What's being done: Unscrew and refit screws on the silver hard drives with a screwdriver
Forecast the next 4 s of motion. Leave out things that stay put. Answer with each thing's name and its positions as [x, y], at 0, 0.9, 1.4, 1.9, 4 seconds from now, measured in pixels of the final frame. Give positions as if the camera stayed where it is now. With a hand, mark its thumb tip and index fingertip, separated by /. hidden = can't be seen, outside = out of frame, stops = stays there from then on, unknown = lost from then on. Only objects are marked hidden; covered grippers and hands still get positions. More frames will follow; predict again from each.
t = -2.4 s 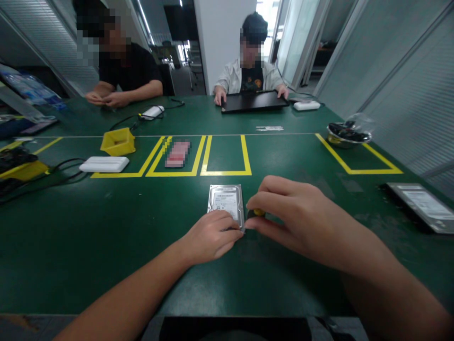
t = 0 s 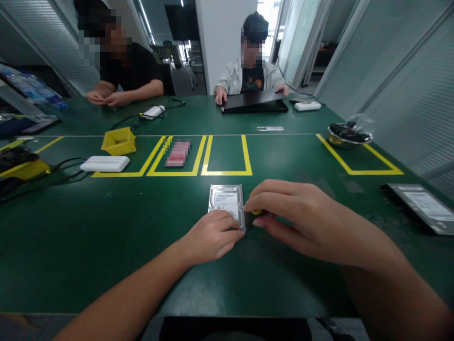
silver hard drive: [226, 209] [226, 210] [225, 210] [222, 211] [214, 204]
dark green and yellow screwdriver: [252, 215] [253, 213] [272, 187] [255, 172] [219, 159]
left hand: [238, 238]/[244, 237] [238, 239]/[244, 236] [235, 237]/[235, 237] [233, 238]/[229, 238] [225, 230]/[223, 230]
right hand: [261, 218]/[247, 221] [258, 216]/[253, 212] [276, 189]/[274, 187] [256, 174]/[259, 173] [225, 162]/[226, 155]

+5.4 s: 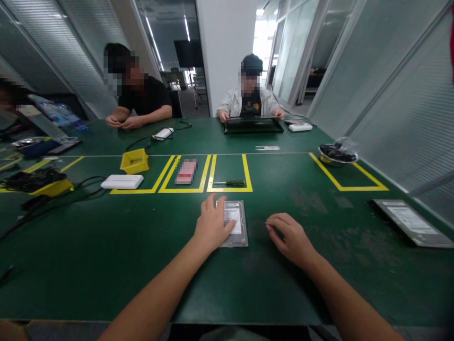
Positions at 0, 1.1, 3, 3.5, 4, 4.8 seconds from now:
silver hard drive: [231, 224] [231, 223] [105, 216] [107, 215] stops
left hand: [232, 219]/[226, 199] [249, 225]/[241, 198] [118, 206]/[96, 195] [119, 196]/[113, 195] [131, 195]/[127, 199] unknown

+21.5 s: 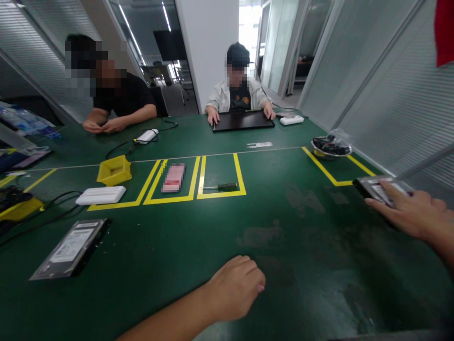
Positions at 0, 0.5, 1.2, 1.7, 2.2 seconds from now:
silver hard drive: [387, 197] [261, 220] [233, 242] [231, 239] [230, 239]
left hand: [260, 288]/[261, 290] [237, 244]/[233, 224] [243, 259]/[241, 229] [242, 278]/[251, 250] [240, 275]/[250, 250]
right hand: [365, 194]/[387, 183] [251, 229]/[258, 205] [286, 226]/[282, 216] [353, 194]/[352, 193] [352, 196]/[352, 197]

